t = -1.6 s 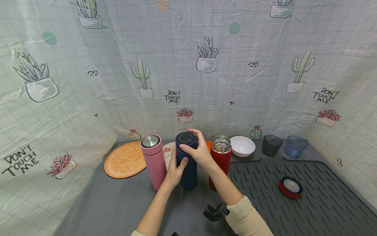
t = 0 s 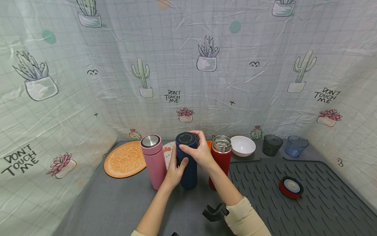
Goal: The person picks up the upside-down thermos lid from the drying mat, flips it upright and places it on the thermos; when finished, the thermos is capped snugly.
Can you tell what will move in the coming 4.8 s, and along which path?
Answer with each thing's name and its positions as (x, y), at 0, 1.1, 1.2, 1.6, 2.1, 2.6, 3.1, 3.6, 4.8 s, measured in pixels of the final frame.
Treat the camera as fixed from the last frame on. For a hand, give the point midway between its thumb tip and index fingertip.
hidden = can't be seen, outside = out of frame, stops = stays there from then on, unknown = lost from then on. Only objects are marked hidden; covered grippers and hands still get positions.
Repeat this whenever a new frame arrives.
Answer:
left hand: (182, 148) (184, 149) (184, 149) (183, 149) (183, 150) (183, 151) (183, 159) (182, 186) (197, 198)
right hand: (184, 139) (183, 139) (183, 139) (183, 139) (183, 141) (185, 139) (196, 159) (235, 179) (289, 185)

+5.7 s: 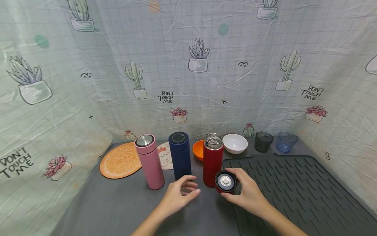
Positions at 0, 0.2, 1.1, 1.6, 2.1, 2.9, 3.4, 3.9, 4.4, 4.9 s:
red thermos lid with steel top: (226, 182) (217, 185) (200, 184) (202, 181) (208, 185) (221, 152) (217, 138) (215, 135) stops
left hand: (197, 185) (201, 183) (199, 180) (201, 183) (205, 191) (205, 164) (208, 154) stops
right hand: (223, 183) (214, 186) (203, 187) (205, 183) (207, 183) (220, 152) (216, 137) (215, 136) (214, 135) (212, 137)

